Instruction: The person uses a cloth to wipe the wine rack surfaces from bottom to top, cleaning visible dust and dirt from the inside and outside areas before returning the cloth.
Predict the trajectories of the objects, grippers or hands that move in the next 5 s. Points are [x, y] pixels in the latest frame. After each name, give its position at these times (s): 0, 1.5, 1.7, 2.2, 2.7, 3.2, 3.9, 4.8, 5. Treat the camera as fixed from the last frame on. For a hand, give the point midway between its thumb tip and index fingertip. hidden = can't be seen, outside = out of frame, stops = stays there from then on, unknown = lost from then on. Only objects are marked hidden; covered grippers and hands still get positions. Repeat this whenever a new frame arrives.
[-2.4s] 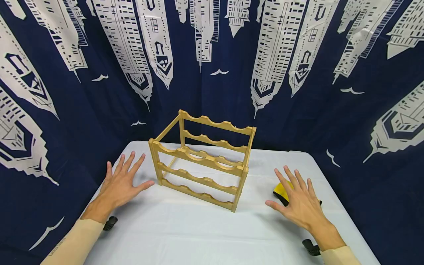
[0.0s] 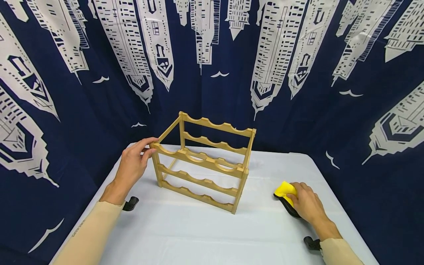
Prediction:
wooden wine rack: [203, 160] [203, 160] [203, 160] [203, 160] [203, 161] [211, 160] [220, 160] stops
yellow cloth with black edging: [288, 196] [272, 182] [270, 181] [255, 171] [252, 165] [249, 159] [235, 156] [200, 164] [192, 166]
left hand: [161, 144] [164, 145] [164, 145] [163, 145] [163, 147] [169, 154] [183, 162] [177, 159] [177, 160]
right hand: [293, 190] [279, 174] [276, 173] [259, 162] [257, 155] [256, 152] [242, 150] [201, 159] [192, 160]

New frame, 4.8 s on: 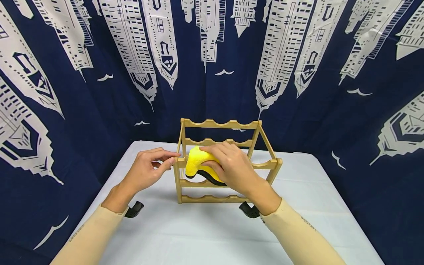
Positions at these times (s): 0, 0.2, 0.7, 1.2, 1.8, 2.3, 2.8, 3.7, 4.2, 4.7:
yellow cloth with black edging: [205, 163] [197, 165] [193, 168] [204, 166] [226, 169] [239, 167] [253, 167] [260, 169] [242, 167] [220, 167]
right hand: [205, 158] [196, 159] [192, 165] [205, 167] [228, 167] [241, 166] [257, 165] [261, 168] [242, 164] [221, 164]

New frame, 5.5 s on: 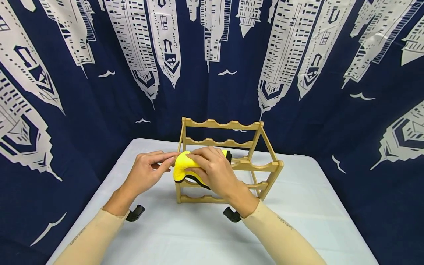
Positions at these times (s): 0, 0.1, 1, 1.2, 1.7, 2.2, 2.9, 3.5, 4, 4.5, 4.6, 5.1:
yellow cloth with black edging: [193, 166] [191, 166] [207, 167] [215, 167] [234, 170] [258, 172] [267, 171] [262, 186] [250, 194] [249, 192] [250, 190] [243, 192]
right hand: [192, 164] [190, 163] [208, 167] [216, 164] [237, 169] [261, 169] [271, 172] [262, 189] [253, 193] [251, 186] [253, 186] [244, 185]

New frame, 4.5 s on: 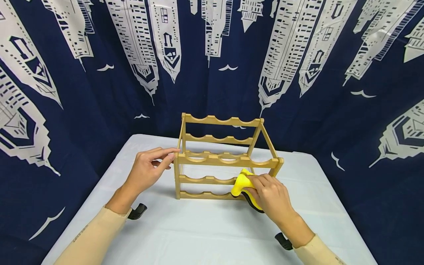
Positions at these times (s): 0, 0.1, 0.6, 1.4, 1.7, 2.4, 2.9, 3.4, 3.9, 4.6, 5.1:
yellow cloth with black edging: [248, 188] [250, 187] [243, 188] [214, 185] [197, 185] [192, 185] [202, 187] [218, 185] [237, 186] [244, 187] [225, 185]
right hand: [251, 183] [253, 183] [244, 182] [211, 182] [195, 182] [192, 182] [203, 184] [220, 183] [240, 183] [246, 183] [225, 182]

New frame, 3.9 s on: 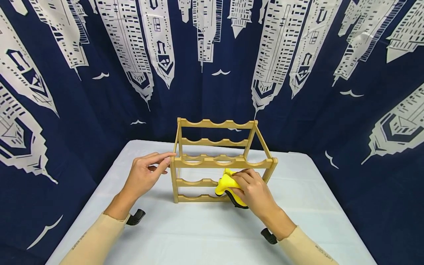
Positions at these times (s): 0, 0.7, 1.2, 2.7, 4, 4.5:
yellow cloth with black edging: [233, 187] [239, 188] [221, 186] [186, 187] [214, 186] [223, 185]
right hand: [235, 184] [241, 184] [220, 184] [186, 182] [219, 183] [228, 184]

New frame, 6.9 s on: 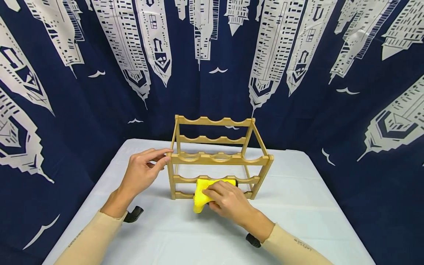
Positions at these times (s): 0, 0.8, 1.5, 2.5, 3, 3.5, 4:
yellow cloth with black edging: [211, 193] [185, 200] [194, 199] [212, 201] [216, 200] [224, 200] [223, 201]
right hand: [210, 196] [185, 194] [199, 197] [216, 196] [219, 194] [229, 195] [228, 195]

